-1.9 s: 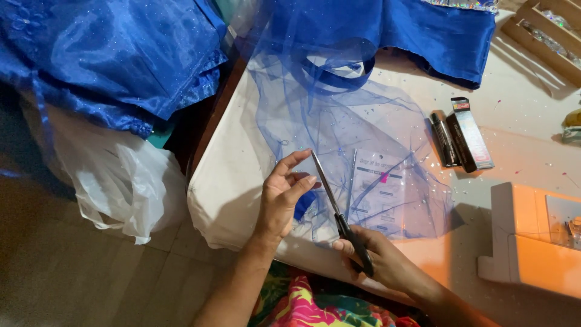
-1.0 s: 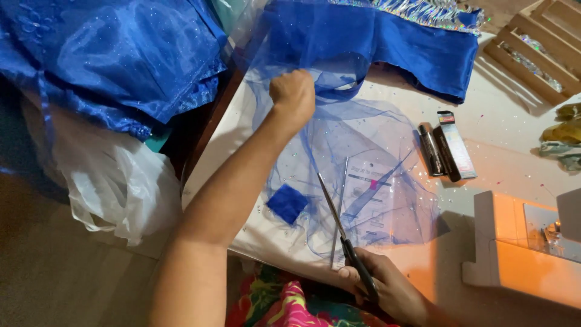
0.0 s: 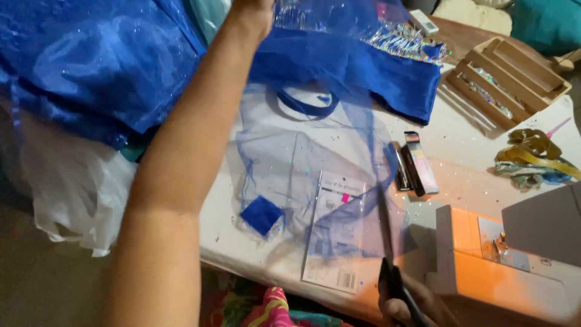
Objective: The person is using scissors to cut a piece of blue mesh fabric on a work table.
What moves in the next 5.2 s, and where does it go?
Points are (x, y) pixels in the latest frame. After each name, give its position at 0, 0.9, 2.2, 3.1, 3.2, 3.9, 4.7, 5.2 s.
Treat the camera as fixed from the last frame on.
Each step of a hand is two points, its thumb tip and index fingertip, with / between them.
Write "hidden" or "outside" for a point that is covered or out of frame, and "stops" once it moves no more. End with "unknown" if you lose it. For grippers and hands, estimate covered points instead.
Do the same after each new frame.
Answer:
black-handled scissors: (389, 263) (330, 299) (335, 303) (301, 284) (300, 282) (294, 279) stops
sheer blue mesh fabric: (316, 152) (291, 178) (294, 183) (285, 185) (284, 184) (286, 181) stops
right hand: (389, 303)/(386, 302) outside outside (311, 313)/(315, 321) (308, 312)/(312, 320) (299, 309)/(310, 316) (292, 309)/(288, 309) (298, 310)/(306, 317)

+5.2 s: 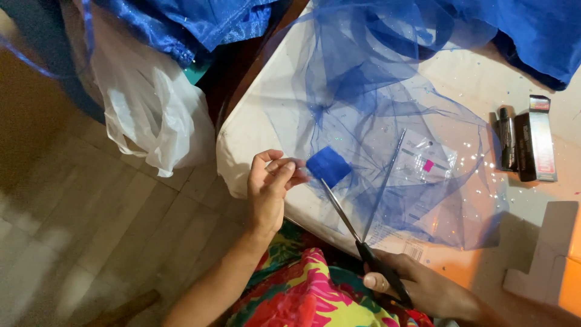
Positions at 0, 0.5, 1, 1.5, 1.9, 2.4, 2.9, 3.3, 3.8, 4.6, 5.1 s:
black-handled scissors: (360, 243) (356, 236) (354, 234) (350, 230) (350, 228) (345, 217) (348, 219) (347, 218) (345, 220) (332, 202) (333, 203)
left hand: (290, 166)/(283, 157) (287, 173)/(297, 167) (293, 172)/(283, 167) (288, 167)/(295, 159) (306, 181)/(303, 170) (304, 187)/(306, 169) (302, 188)/(306, 170) (303, 189)/(307, 172) (303, 190)/(308, 173) (303, 195)/(307, 172) (299, 185)/(294, 165)
right hand: (366, 276)/(368, 282) (363, 265)/(376, 288) (361, 262)/(377, 288) (358, 259)/(369, 280) (355, 256)/(367, 276) (348, 248)/(358, 263) (354, 252)/(352, 257) (352, 250)/(360, 261) (348, 250)/(367, 269) (332, 230)/(347, 243) (334, 231)/(354, 249)

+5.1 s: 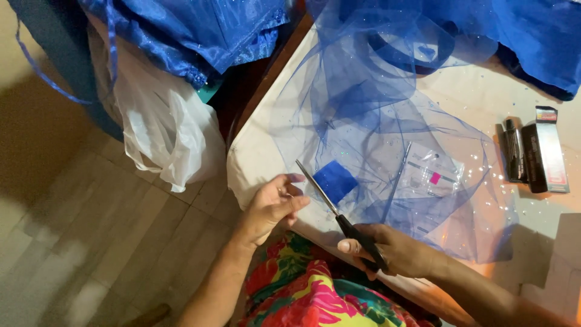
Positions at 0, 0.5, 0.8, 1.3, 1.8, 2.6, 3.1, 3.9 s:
black-handled scissors: (339, 216) (339, 222) (347, 228) (378, 242) (418, 244) (425, 245) (448, 253) (441, 244)
sheer blue mesh fabric: (386, 141) (383, 140) (381, 139) (394, 141) (423, 144) (423, 147) (435, 145) (428, 148)
left hand: (305, 199)/(300, 179) (289, 163)/(290, 132) (296, 169)/(292, 128) (341, 172)/(348, 126) (420, 181)/(443, 122) (418, 186)/(445, 128) (452, 204)/(485, 151) (437, 192)/(463, 135)
right hand: (340, 244)/(360, 262) (339, 252)/(360, 274) (346, 262)/(361, 273) (376, 277)/(383, 286) (409, 289)/(395, 273) (427, 289)/(396, 269) (436, 285)/(419, 271) (427, 275)/(425, 275)

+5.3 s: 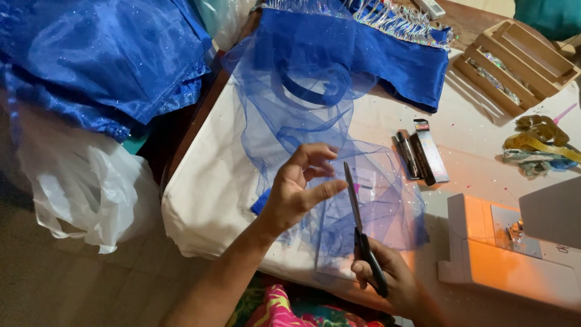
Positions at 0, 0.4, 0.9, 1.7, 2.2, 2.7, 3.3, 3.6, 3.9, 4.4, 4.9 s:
black-handled scissors: (360, 233) (358, 241) (363, 233) (362, 227) (358, 236) (359, 225) (356, 228) (350, 240) (351, 237) (349, 221) (348, 219)
left hand: (342, 188)/(333, 161) (340, 170)/(345, 140) (351, 189)/(362, 141) (354, 196)/(357, 137) (342, 175)/(343, 125) (348, 185)/(344, 129) (353, 186)/(343, 126) (346, 173)/(350, 138) (338, 170)/(348, 140) (342, 181)/(333, 125) (341, 182)/(333, 128)
right hand: (353, 264)/(354, 266) (352, 271)/(357, 275) (355, 265)/(357, 266) (355, 258)/(356, 261) (351, 265)/(355, 270) (348, 255)/(349, 255) (344, 257)/(351, 260) (341, 268)/(346, 269) (343, 265)/(345, 267) (339, 250)/(339, 254) (336, 247)/(340, 252)

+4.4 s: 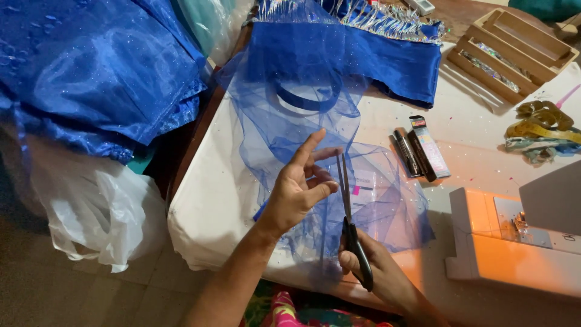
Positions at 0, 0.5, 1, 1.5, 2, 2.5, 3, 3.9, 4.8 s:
black-handled scissors: (349, 223) (348, 222) (349, 235) (345, 227) (344, 227) (345, 223) (344, 220) (342, 233) (337, 222)
left hand: (336, 185)/(323, 131) (335, 186)/(323, 134) (332, 169)/(337, 138) (334, 185)/(322, 134) (332, 185)/(323, 138) (334, 186)/(322, 138) (334, 187)/(322, 138) (324, 159)/(326, 130) (318, 184)/(314, 139)
right hand: (340, 253)/(341, 257) (338, 250)/(343, 255) (340, 263)/(350, 271) (337, 255)/(340, 260) (334, 254)/(336, 262) (334, 251)/(336, 256) (335, 248)/(337, 253) (333, 261)/(340, 267) (326, 250)/(328, 256)

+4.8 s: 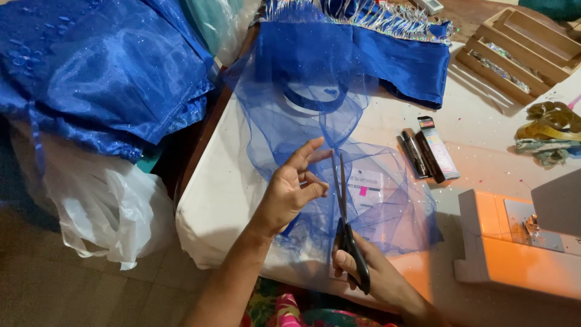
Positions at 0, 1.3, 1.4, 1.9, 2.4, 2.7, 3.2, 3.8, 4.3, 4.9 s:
black-handled scissors: (344, 223) (343, 226) (345, 225) (348, 223) (347, 223) (347, 223) (345, 225) (338, 216) (338, 212) (335, 208)
left hand: (326, 185)/(322, 140) (326, 199)/(320, 149) (327, 200)/(321, 149) (325, 195)/(320, 145) (326, 195)/(320, 145) (327, 194)/(319, 145) (323, 170)/(318, 139) (321, 178)/(306, 132) (322, 182)/(306, 133) (322, 185)/(305, 135)
right hand: (334, 252)/(335, 258) (336, 254)/(336, 268) (338, 252)/(338, 265) (343, 252)/(343, 262) (342, 251)/(345, 260) (340, 251)/(345, 261) (339, 255)/(346, 265) (334, 244)/(339, 261) (333, 240)/(339, 263) (328, 232)/(336, 253)

